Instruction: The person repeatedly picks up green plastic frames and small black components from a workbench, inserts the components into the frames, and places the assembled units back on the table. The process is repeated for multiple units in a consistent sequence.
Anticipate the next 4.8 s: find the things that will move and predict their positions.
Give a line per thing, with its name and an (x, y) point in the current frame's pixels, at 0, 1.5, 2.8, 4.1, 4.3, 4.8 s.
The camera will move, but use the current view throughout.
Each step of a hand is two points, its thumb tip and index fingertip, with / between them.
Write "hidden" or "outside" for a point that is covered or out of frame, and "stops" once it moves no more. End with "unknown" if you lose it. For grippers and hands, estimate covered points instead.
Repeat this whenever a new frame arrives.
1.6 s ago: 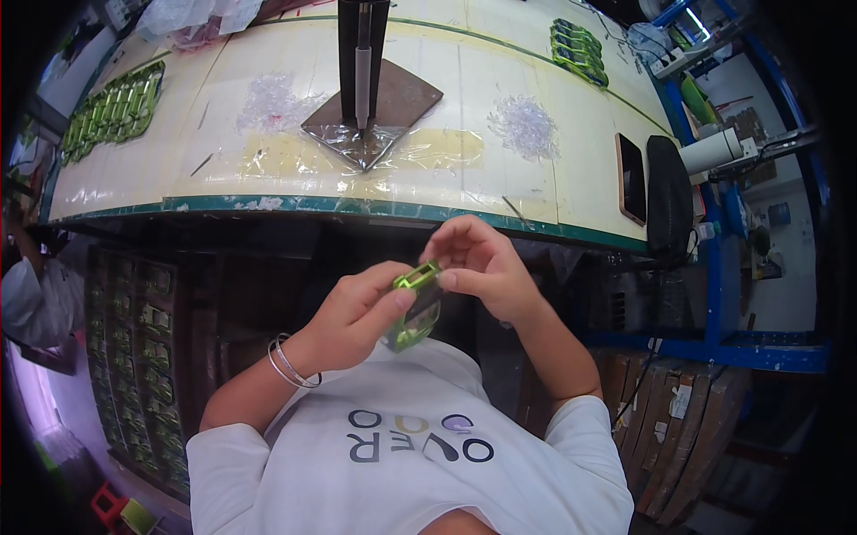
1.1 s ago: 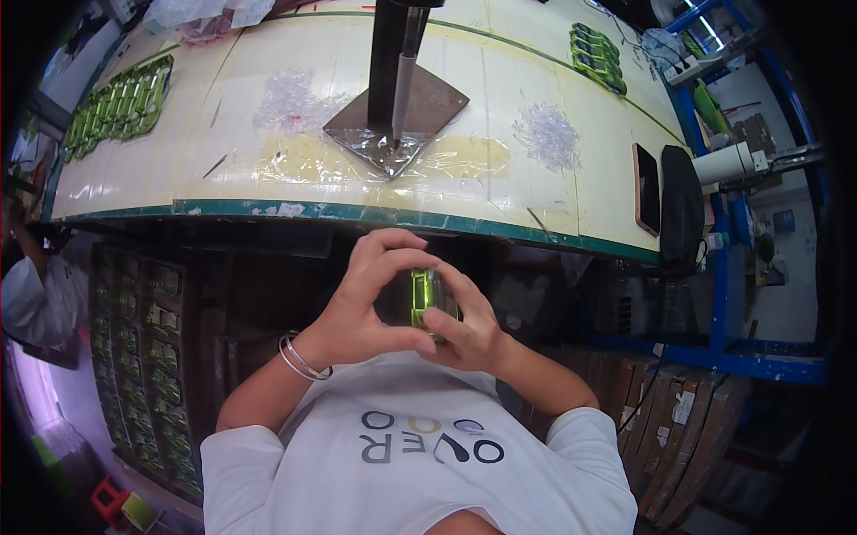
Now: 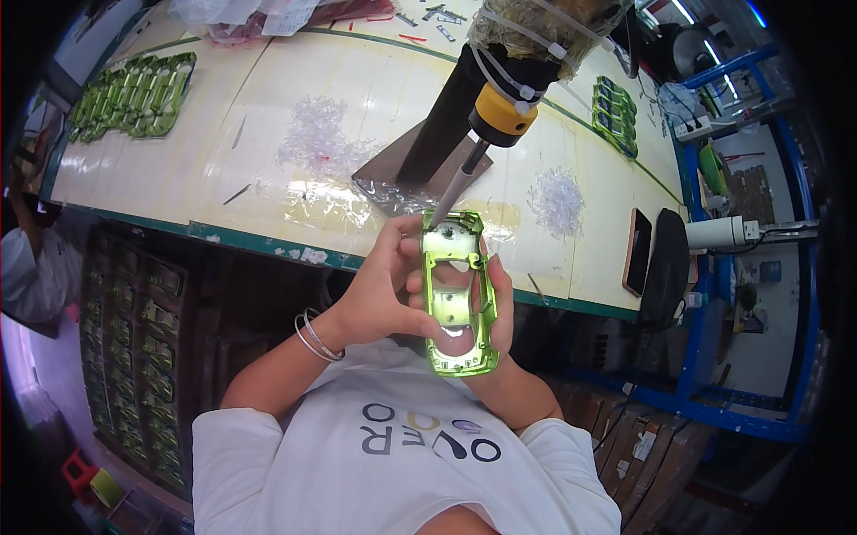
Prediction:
green toy car shell: (458, 293) (471, 279) (479, 277) (621, 171) stops
green toy car shell: (174, 94) (174, 94) (174, 94) (173, 99) (173, 112) (340, 333)
left hand: (444, 336)/(426, 220) (428, 367)/(397, 237) (428, 377)/(399, 235) (182, 144)/(175, 131) (188, 149)/(183, 144) (318, 297)/(318, 301)
right hand: (493, 254)/(440, 229) (491, 236)/(435, 245) (497, 233)/(446, 242) (612, 210)/(620, 195) (593, 250)/(600, 241) (352, 356)/(355, 287)

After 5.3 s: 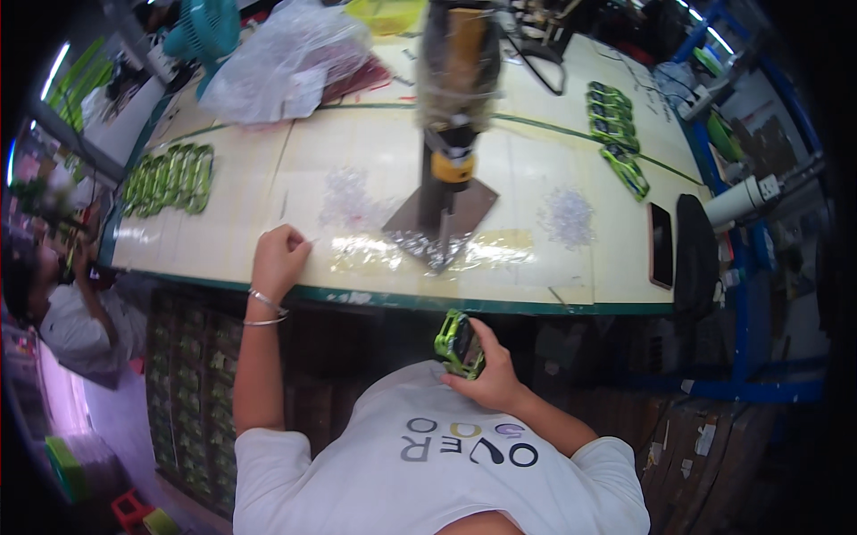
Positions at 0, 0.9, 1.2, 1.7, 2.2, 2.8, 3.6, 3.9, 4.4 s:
green toy car shell: (459, 345) (537, 339) (532, 341) (521, 331) (488, 349) (502, 351) (557, 347) (554, 346) (534, 348)
left hand: (305, 243)/(299, 245) (300, 248)/(294, 248) (300, 250)/(293, 251) (378, 319)/(381, 293) (449, 364)/(458, 339) (455, 366)/(467, 333) (464, 330)/(481, 328) stops
right hand: (446, 376)/(464, 317) (477, 369)/(498, 314) (474, 371)/(496, 315) (479, 365)/(502, 302) (469, 371)/(484, 310) (471, 372)/(486, 314) (536, 315)/(549, 289) (580, 248)/(583, 248) (584, 262)/(586, 262)

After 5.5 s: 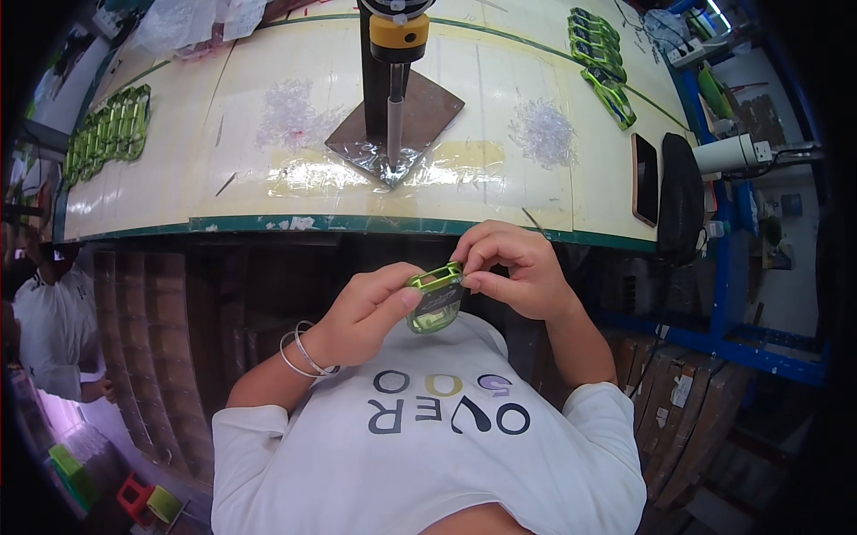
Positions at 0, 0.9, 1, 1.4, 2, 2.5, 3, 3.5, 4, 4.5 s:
green toy car shell: (435, 297) (444, 305) (436, 291) (427, 295) (430, 289) (416, 302) (438, 252) (430, 224) (439, 228) (444, 227)
left hand: (415, 293)/(430, 288) (424, 303)/(435, 294) (418, 294)/(430, 284) (422, 290)/(443, 274) (408, 290)/(429, 272) (398, 335)/(392, 268) (409, 296)/(392, 201) (407, 266)/(387, 171) (416, 261)/(395, 168) (425, 262)/(401, 172)
right hand: (469, 282)/(472, 275) (474, 288)/(474, 275) (466, 280)/(465, 260) (433, 306)/(447, 250) (426, 306)/(435, 253) (407, 333)/(400, 302) (446, 220)/(417, 195) (450, 184)/(412, 160) (463, 183)/(411, 172) (481, 193)/(433, 168)

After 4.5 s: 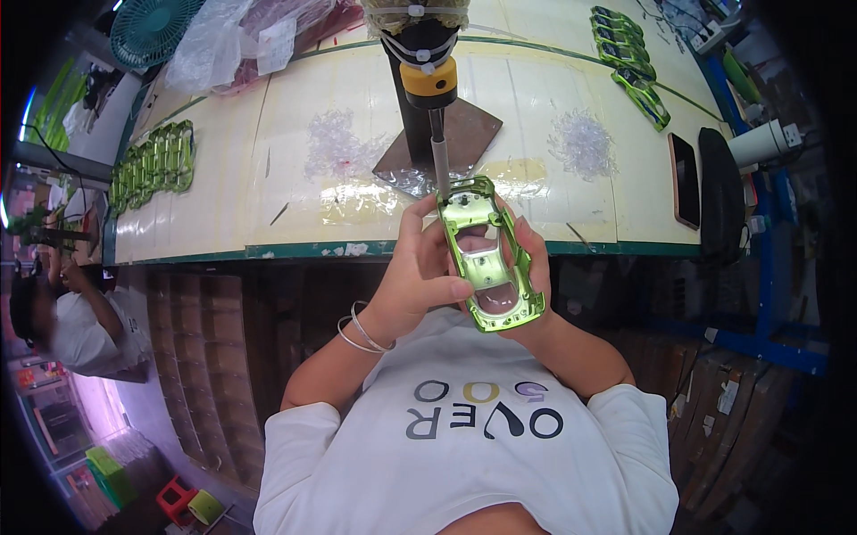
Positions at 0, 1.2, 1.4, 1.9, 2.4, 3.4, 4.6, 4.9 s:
green toy car shell: (489, 254) (495, 232) (500, 231) (616, 184) (633, 117) (637, 98) stops
green toy car shell: (182, 156) (182, 156) (182, 156) (182, 156) (182, 156) (197, 180) (493, 286) (506, 280)
left hand: (473, 286)/(447, 197) (469, 359)/(419, 215) unknown
right hand: (524, 215)/(477, 192) (514, 189)/(467, 204) (512, 189)/(467, 205) (632, 176)/(607, 157) (632, 119)/(647, 95) (624, 176)/(630, 152) (467, 322)/(487, 253) (481, 321)/(498, 247)

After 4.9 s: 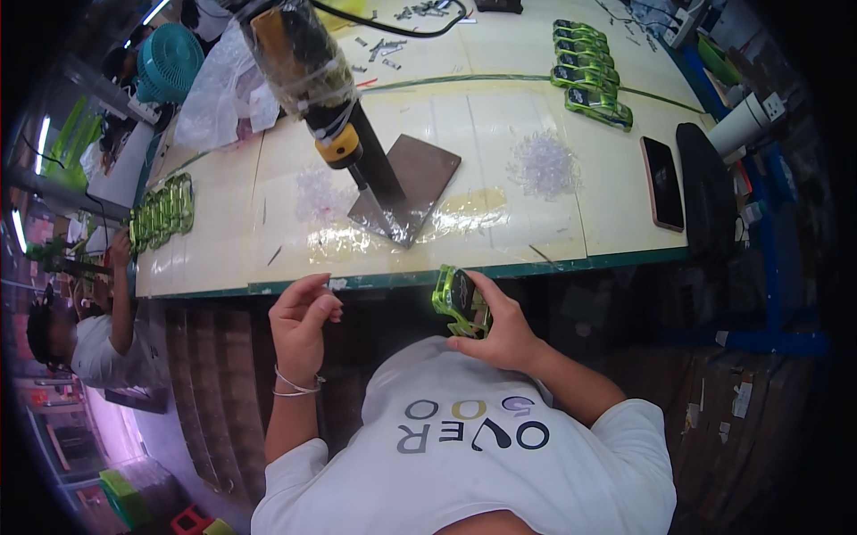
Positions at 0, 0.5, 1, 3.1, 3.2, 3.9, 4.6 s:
green toy car shell: (462, 302) (442, 316) (431, 318) (453, 322) (451, 323) (418, 317) (407, 316)
left hand: (327, 298)/(329, 280) (419, 340)/(418, 314) (417, 343)/(416, 310) (412, 305)/(432, 309) (412, 306)/(433, 310) (416, 323)/(433, 310) (410, 313)/(429, 302)
right hand: (452, 343)/(463, 273) (447, 348)/(448, 278) (443, 349)/(442, 284) (590, 183)/(585, 177) (589, 184)/(584, 178) (465, 292)/(458, 282) (428, 349)/(430, 286)

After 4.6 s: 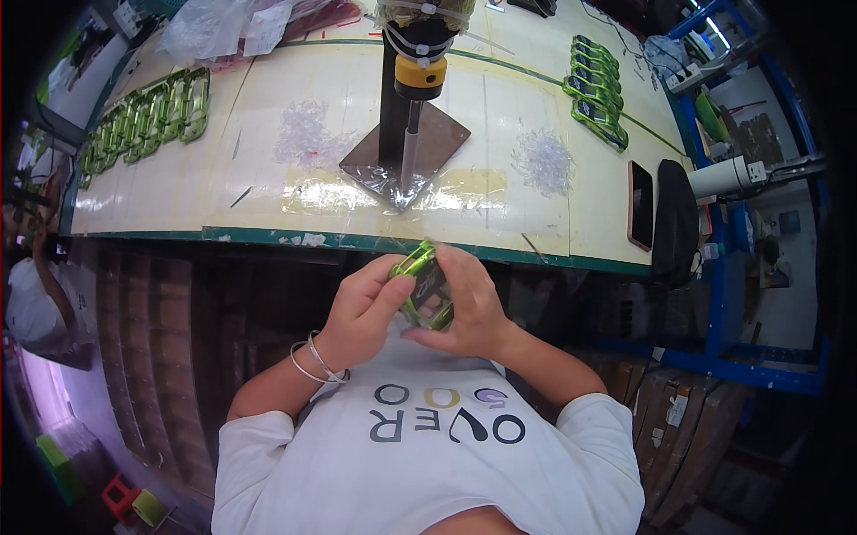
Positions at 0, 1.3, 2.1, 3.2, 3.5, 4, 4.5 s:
green toy car shell: (424, 286) (437, 250) (451, 254) (456, 229) (455, 230) (540, 207) (600, 142)
left hand: (409, 283)/(427, 274) (425, 286)/(405, 187) (439, 277)/(409, 197) (429, 346)/(384, 210) (430, 350)/(384, 213) (387, 291)/(371, 236) (247, 179)/(242, 175)
right hand: (412, 324)/(433, 257) (471, 221)/(399, 216) (465, 228)/(429, 212) (476, 193)/(435, 211) (476, 194)/(435, 213) (569, 195)/(536, 177) (595, 154)/(610, 124)

